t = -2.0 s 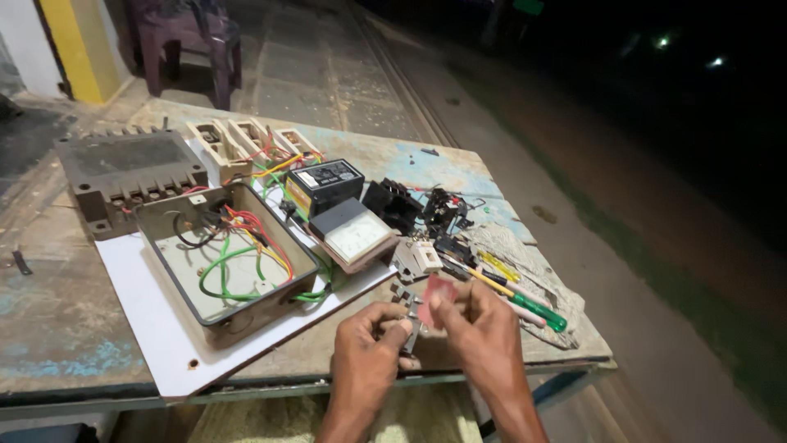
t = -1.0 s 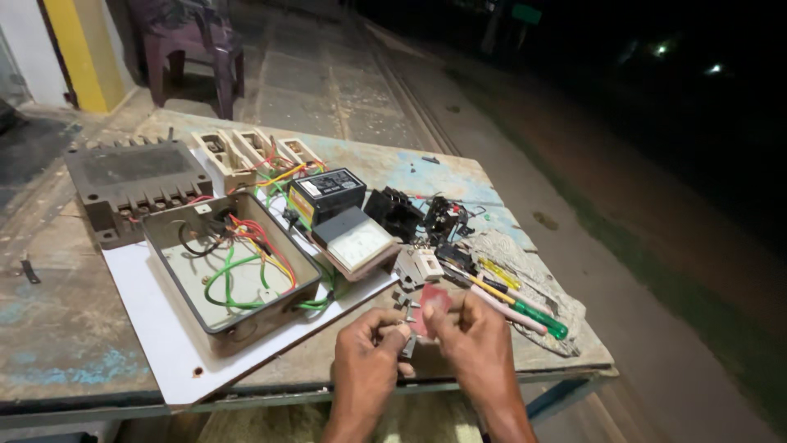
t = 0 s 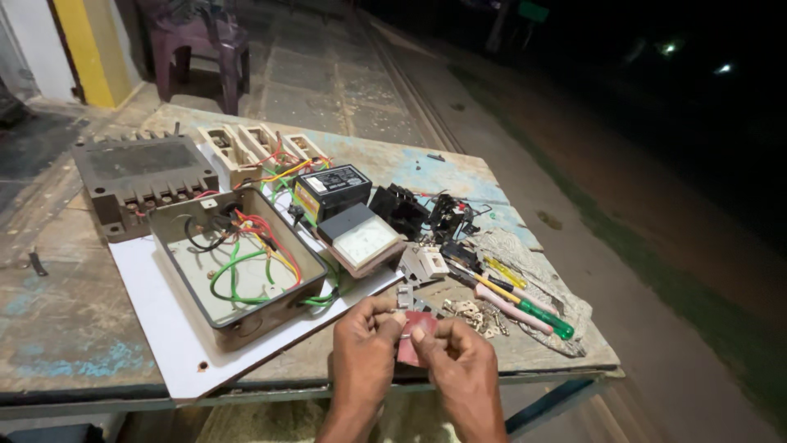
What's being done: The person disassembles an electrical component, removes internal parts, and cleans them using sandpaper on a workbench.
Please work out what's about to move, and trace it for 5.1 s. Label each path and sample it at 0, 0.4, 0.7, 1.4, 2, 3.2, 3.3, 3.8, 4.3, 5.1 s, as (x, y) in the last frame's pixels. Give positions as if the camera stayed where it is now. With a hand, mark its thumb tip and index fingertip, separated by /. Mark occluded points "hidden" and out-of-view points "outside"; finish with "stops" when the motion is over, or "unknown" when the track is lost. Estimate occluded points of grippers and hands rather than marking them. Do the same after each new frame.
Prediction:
red sandpaper piece: (414, 336) (414, 333) (414, 332) (409, 331) (410, 337) (419, 329) (418, 326) (421, 320) (420, 317) (420, 327)
left hand: (399, 313)/(403, 307) (400, 315)/(401, 308) (398, 314)/(399, 307) (400, 313)/(401, 309) (398, 315)/(397, 307) (396, 310)/(391, 310) (396, 310)/(391, 309) (397, 311)/(393, 308) (397, 312)/(393, 311) (395, 310)/(388, 302)
right hand: (415, 331)/(416, 337) (419, 327)/(423, 337) (418, 324)/(421, 333) (414, 329)/(417, 340) (415, 337)/(419, 349) (421, 321)/(421, 333) (426, 320)/(424, 331) (427, 309)/(424, 320) (427, 308)/(424, 314) (423, 315)/(421, 318)

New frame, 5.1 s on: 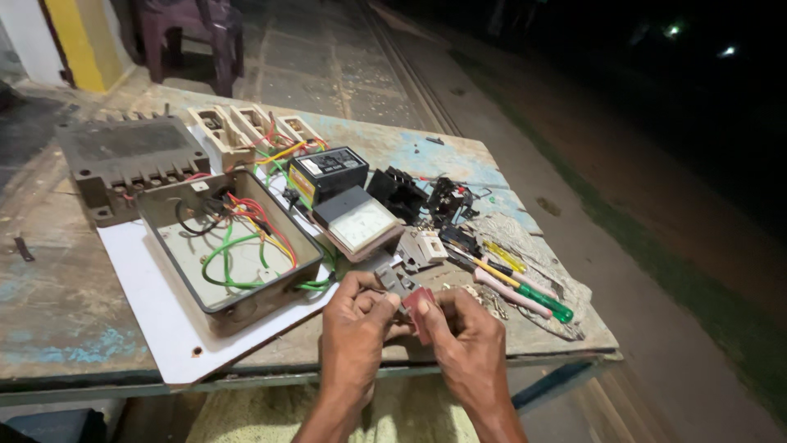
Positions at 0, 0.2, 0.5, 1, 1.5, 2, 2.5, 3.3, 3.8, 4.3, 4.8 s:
left hand: (394, 296)/(387, 288) (396, 297)/(389, 287) (396, 297)/(388, 287) (395, 300)/(385, 290) (396, 299)/(388, 289) (395, 295)/(387, 286) (397, 299)/(389, 287) (400, 301)/(393, 290) (397, 300)/(390, 291) (403, 307)/(396, 300) (401, 305)/(393, 299)

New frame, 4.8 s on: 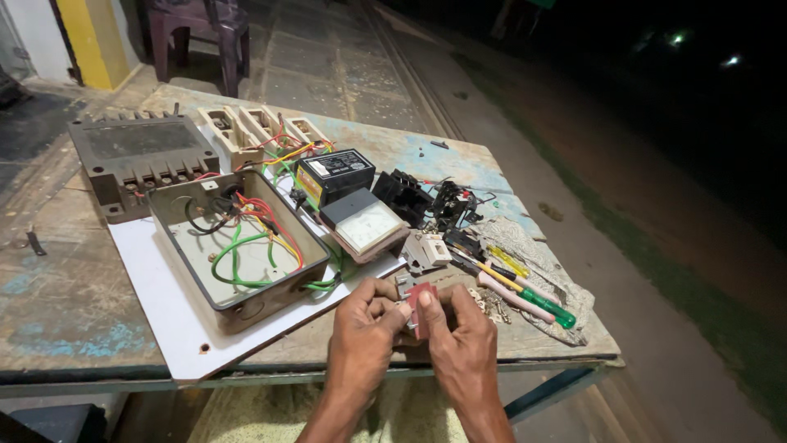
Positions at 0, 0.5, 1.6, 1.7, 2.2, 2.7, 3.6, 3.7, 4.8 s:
red sandpaper piece: (419, 308) (415, 286) (417, 287) (422, 301) (419, 292) (418, 306) (416, 288) (415, 289) (412, 312)
right hand: (425, 292)/(425, 306) (422, 280)/(422, 289) (427, 283)/(429, 294) (429, 286)/(431, 292) (432, 282)/(433, 289) (427, 292)/(433, 299) (424, 284)/(429, 291) (422, 288)/(428, 295) (421, 296)/(424, 308)

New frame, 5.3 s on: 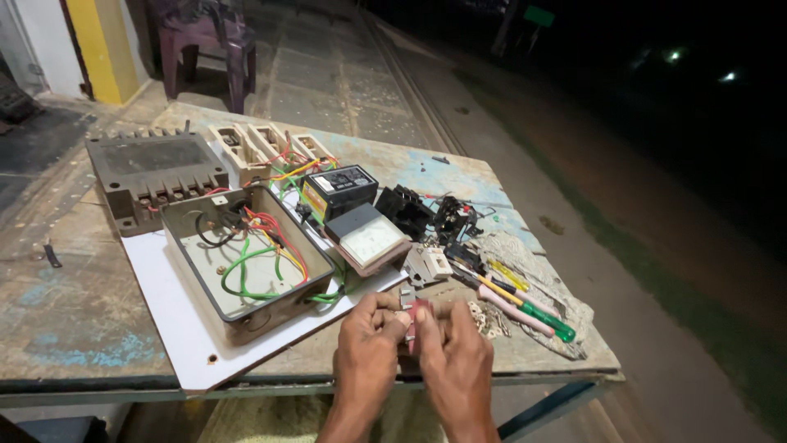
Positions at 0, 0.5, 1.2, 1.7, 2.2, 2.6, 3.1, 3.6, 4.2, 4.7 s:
red sandpaper piece: (417, 322) (415, 333) (445, 343) (445, 352) (436, 330) (373, 336) (343, 347) (384, 331) hidden hidden
grey metal core piece: (407, 308) (408, 306) (397, 308) (392, 325) (382, 327) (373, 320) (340, 334) (381, 319) (370, 311) hidden
left hand: (405, 318)/(404, 312) (403, 313)/(401, 308) (390, 309)/(391, 304) (374, 315)/(396, 304) (358, 299)/(391, 305) (351, 298)/(386, 309) (322, 319)/(362, 322) (338, 292)/(400, 296) (335, 291)/(389, 288) (341, 287)/(376, 294)
right hand: (424, 316)/(429, 326) (423, 322)/(428, 328) (453, 330)/(456, 342) (459, 338)/(447, 328) (439, 343)/(440, 325) (373, 358)/(381, 330) (344, 362)/(351, 336) (384, 346)/(390, 327) (379, 318)/(385, 312) (378, 307)/(386, 307)

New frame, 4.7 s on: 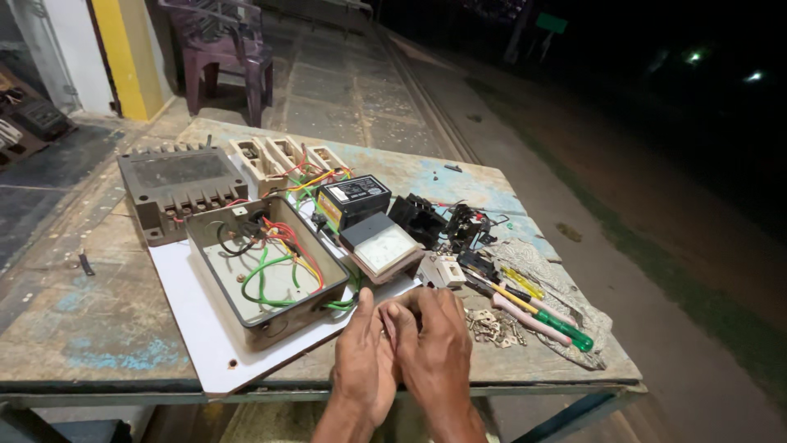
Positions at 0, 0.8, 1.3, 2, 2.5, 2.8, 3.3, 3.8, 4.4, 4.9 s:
red sandpaper piece: hidden hidden hidden (438, 354) (401, 353) (400, 352) (398, 351) (384, 353) stops
grey metal core piece: hidden hidden (382, 334) (366, 319) (370, 317) (400, 324) (424, 342) (397, 353) (408, 351) (408, 355)
left hand: (361, 290)/(395, 296) (360, 296)/(403, 306) (356, 298)/(394, 294) (353, 300)/(382, 285) (382, 311)/(387, 296) (409, 318)/(421, 310) (386, 360)/(389, 330) (369, 363)/(373, 339) (355, 366)/(368, 342) (356, 365)/(364, 341)
right hand: (397, 310)/(406, 310) (397, 317)/(410, 321) (398, 307)/(411, 308) (459, 343)/(460, 345) (438, 340)/(437, 338) (408, 357)/(408, 324) (433, 352)/(429, 332) (409, 346)/(418, 346) (398, 361)/(401, 340) (398, 359)/(398, 344)

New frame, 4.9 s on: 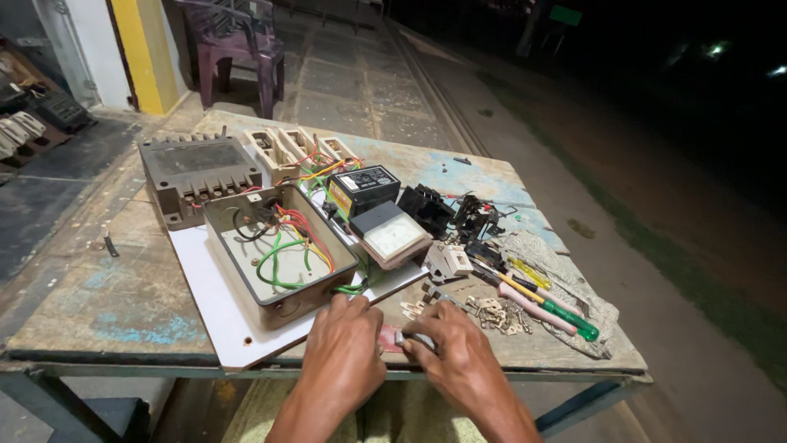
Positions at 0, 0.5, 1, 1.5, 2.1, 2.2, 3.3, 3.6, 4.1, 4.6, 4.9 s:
grey metal core piece: (417, 340) (422, 339) (420, 340) (423, 339) (394, 333) (420, 335) (413, 340) (425, 340) (430, 338) (414, 337) (427, 343)
left hand: (367, 349)/(375, 326) (363, 348)/(375, 332) (377, 380)/(373, 340) (374, 384)/(371, 328) (373, 383)/(373, 326) (374, 382)/(371, 327) (377, 386)/(373, 334) (386, 391)/(372, 329) stops
right hand: (407, 344)/(408, 330) (410, 343)/(411, 329) (410, 343)/(412, 330) (414, 343)/(413, 334) (393, 342)/(391, 330) (409, 338)/(407, 331) (405, 348)/(400, 342) (417, 345)/(413, 336) (420, 344)/(415, 334) (406, 345)/(404, 338) (420, 344)/(415, 333)

